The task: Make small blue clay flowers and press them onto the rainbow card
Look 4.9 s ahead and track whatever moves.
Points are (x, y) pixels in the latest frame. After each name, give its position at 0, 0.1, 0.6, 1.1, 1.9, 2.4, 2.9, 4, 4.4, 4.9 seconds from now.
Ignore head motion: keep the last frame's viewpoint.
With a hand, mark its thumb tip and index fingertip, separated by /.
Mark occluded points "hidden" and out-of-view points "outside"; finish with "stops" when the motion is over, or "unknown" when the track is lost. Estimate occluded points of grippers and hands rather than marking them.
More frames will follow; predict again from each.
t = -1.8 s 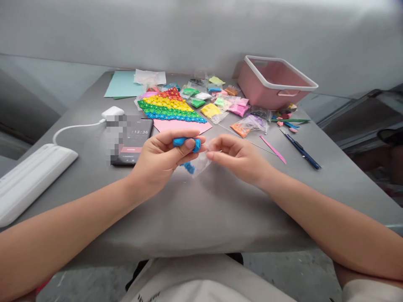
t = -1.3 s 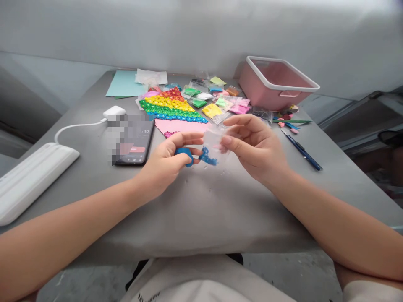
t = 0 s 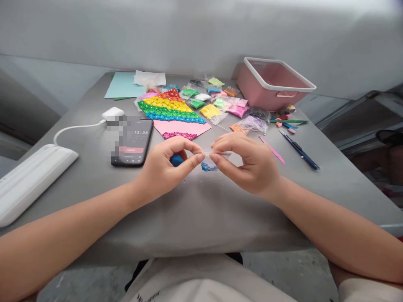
blue clay lump: (177, 159) (179, 162) (176, 159) (175, 157) hidden hidden (136, 116) (150, 123) (152, 126) (154, 136)
clear bag of blue clay: (210, 162) (209, 163) (210, 160) (210, 155) (232, 147) (233, 120) (231, 109) hidden hidden hidden
left hand: (206, 155)/(200, 160) (205, 157)/(201, 162) (203, 150)/(196, 155) (199, 148)/(194, 154) (154, 135)/(133, 123) (144, 126)/(140, 112) (133, 80)/(147, 117) (143, 115)/(154, 114) (158, 109)/(160, 116) (163, 110)/(161, 125)
right hand: (212, 157)/(214, 163) (208, 161)/(211, 164) (212, 148)/(217, 155) (212, 143)/(216, 149) (235, 128)/(237, 129) (237, 110)/(239, 105) (236, 103)/(235, 97) (188, 151)/(183, 142) (201, 102)/(199, 102) (203, 83)/(199, 87)

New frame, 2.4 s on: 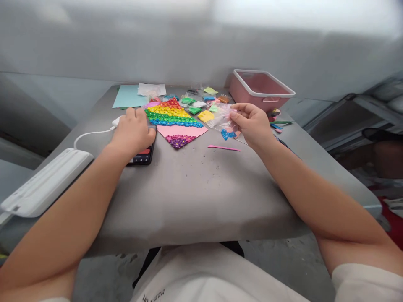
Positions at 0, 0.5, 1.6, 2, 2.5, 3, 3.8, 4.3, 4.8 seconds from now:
blue clay lump: hidden (148, 121) (157, 128) (159, 129) (162, 137) hidden hidden hidden hidden
clear bag of blue clay: (226, 123) (225, 114) hidden hidden hidden hidden hidden hidden hidden
clear bag of white clay: (199, 104) (199, 104) (199, 104) (198, 103) (200, 101) (194, 128) (223, 123) (222, 133) (221, 152)
pink card with rainbow clay flowers: (174, 122) (174, 122) (174, 122) (174, 122) (174, 122) (174, 122) (160, 128) (147, 133) (139, 141)
left hand: (150, 131)/(147, 119) (147, 95)/(155, 123) (151, 121)/(160, 120) (164, 116)/(165, 122) (169, 116)/(167, 128) (173, 127)/(171, 118) unknown
right hand: (229, 115)/(230, 110) (229, 109)/(228, 104) (190, 150)/(185, 143) (198, 109)/(196, 109) (200, 93)/(197, 97) (206, 99)/(209, 108) (215, 128)/(217, 131) (198, 113)/(199, 114) (177, 147)/(179, 147)

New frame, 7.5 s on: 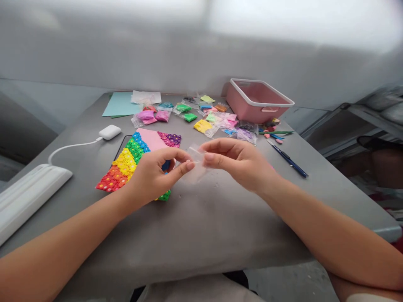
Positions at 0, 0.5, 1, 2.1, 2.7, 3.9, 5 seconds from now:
clear bag of white clay: (196, 164) (190, 157) (193, 171) (192, 160) (196, 151) (185, 168) (182, 161)
left hand: (194, 165)/(190, 167) (197, 170)/(187, 178) (198, 180)/(195, 198) (193, 174)/(187, 191) (190, 152)/(184, 157) (203, 170)/(191, 168) (193, 155)/(182, 159)
right hand: (202, 159)/(201, 154) (196, 174)/(200, 174) (195, 178)/(205, 188) (201, 173)/(195, 175) (209, 149)/(196, 147) (200, 173)/(193, 174) (248, 112)/(241, 112)

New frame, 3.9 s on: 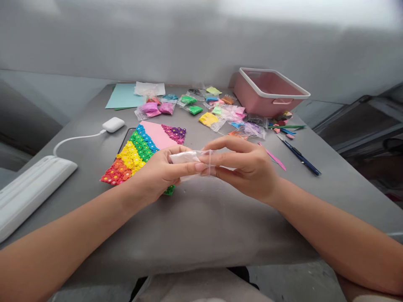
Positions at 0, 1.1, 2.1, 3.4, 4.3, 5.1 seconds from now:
blue clay lump: hidden hidden (170, 164) (164, 158) (170, 162) (168, 153)
clear bag of white clay: (191, 162) (187, 155) (188, 141) (201, 162) (205, 172) (218, 105)
small piece of white clay: hidden (272, 96) hidden hidden hidden (235, 134)
left hand: (209, 164)/(196, 162) (200, 148)/(187, 152) (187, 136)/(181, 153) (197, 145)/(189, 151) (204, 160)/(194, 165) (184, 150)/(186, 144)
right hand: (206, 167)/(199, 168) (262, 100)/(254, 100) (213, 130)/(212, 132) (209, 147)/(220, 155) (207, 161)/(218, 171) (233, 110)/(226, 129)

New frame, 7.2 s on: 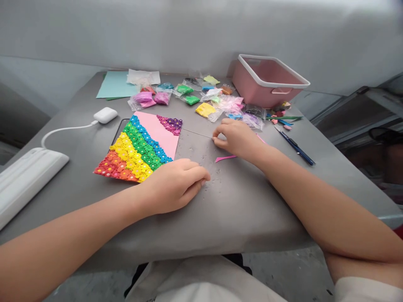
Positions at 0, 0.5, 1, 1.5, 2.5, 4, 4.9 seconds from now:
blue clay lump: hidden hidden (193, 165) (181, 153) (176, 164) (173, 157) (172, 157)
left hand: (201, 180)/(207, 183) (201, 177)/(208, 180) (201, 170)/(202, 167) (199, 156)/(193, 151) (187, 157)/(191, 153) (200, 145)/(202, 151) (204, 145)/(202, 148)
right hand: (216, 138)/(214, 140) (212, 135)/(209, 137) (216, 136)/(212, 141) (231, 155)/(230, 158) (229, 139)/(214, 140) (223, 140)/(221, 150) (208, 147)/(209, 150)

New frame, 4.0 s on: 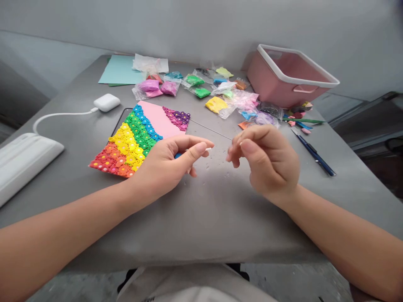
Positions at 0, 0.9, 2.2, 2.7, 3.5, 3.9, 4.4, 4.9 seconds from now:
blue clay lump: (178, 155) (178, 155) (179, 156) (181, 159) (184, 165) (183, 161) (182, 160) (181, 158)
tiny white clay ball: hidden hidden (245, 147) (238, 147) (224, 145) stops
left hand: (212, 144)/(212, 151) (217, 145)/(212, 147) (217, 152)/(212, 145) (219, 156)/(212, 155) (222, 165)/(220, 171) (218, 159)/(212, 158) (219, 156)/(216, 156) (217, 154)/(215, 156)
right hand: (243, 141)/(237, 152) (218, 146)/(218, 150) (227, 141)/(216, 140) (218, 158)/(211, 151) (219, 165)/(210, 168) (254, 122)/(248, 133) (230, 135)/(233, 140) (232, 140)/(234, 148)

